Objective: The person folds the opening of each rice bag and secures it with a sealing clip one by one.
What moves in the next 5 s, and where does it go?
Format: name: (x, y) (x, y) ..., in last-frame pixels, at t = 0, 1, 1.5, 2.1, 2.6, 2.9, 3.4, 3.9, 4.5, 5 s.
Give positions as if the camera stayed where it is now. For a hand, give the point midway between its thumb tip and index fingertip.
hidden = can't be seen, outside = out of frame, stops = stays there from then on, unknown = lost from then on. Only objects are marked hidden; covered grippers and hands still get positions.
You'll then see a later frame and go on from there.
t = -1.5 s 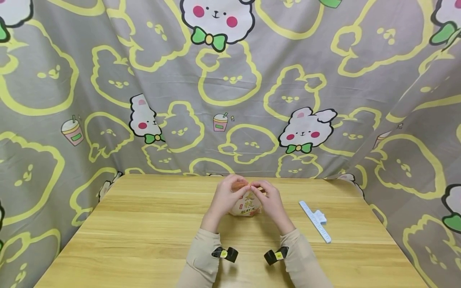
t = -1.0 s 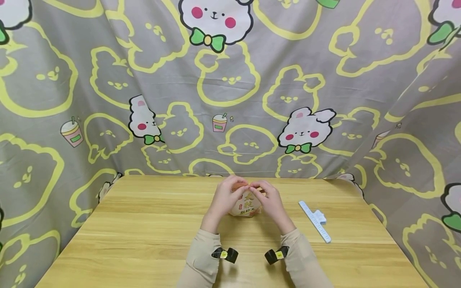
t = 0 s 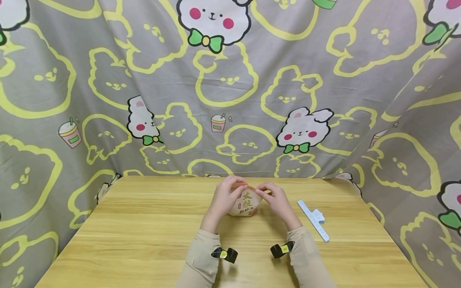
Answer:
left hand: (247, 186) (242, 181) (239, 179) stops
right hand: (256, 191) (259, 195) (259, 194) (259, 194) (259, 194) (260, 194) (263, 192) (272, 195) (281, 198) (286, 202)

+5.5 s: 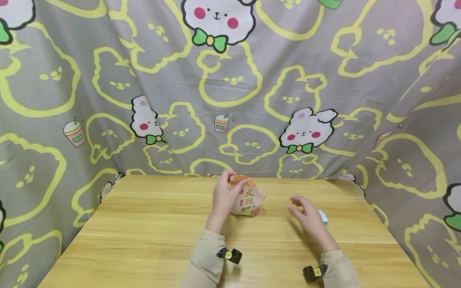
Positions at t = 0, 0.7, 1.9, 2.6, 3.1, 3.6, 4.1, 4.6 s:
right hand: (291, 203) (300, 204) (318, 205) (321, 211) stops

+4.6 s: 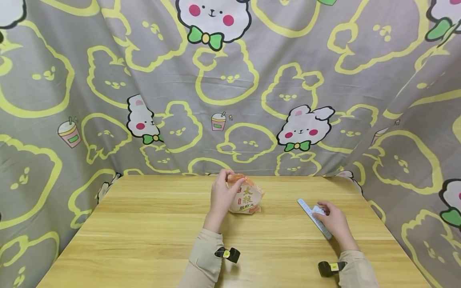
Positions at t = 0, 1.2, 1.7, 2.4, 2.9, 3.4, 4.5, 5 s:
light blue sealing clip: (315, 218) (315, 219) (316, 217) (312, 212) (309, 209) (304, 205) (295, 206) (292, 203)
right hand: (318, 210) (318, 211) (318, 208) (315, 206) (313, 204) (308, 202) (300, 203) (296, 202)

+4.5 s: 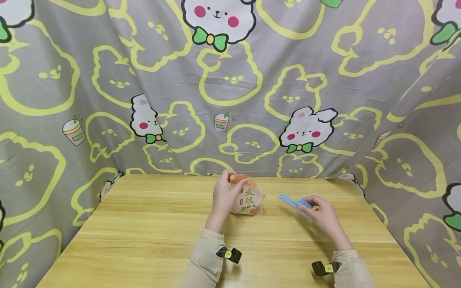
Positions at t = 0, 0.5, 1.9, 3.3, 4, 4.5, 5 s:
light blue sealing clip: (298, 207) (294, 205) (285, 202) (274, 200) (270, 198) (268, 197) (265, 195)
right hand: (302, 204) (298, 203) (289, 198) (279, 196) (277, 194) (275, 194) (273, 192)

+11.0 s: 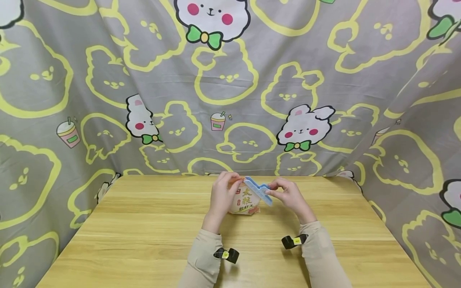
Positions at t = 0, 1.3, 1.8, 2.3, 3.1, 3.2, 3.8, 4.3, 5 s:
left hand: (242, 181) (235, 174) (229, 171) (230, 176) stops
right hand: (269, 193) (267, 191) (267, 191) (267, 191) (264, 191) (264, 190) (262, 190) stops

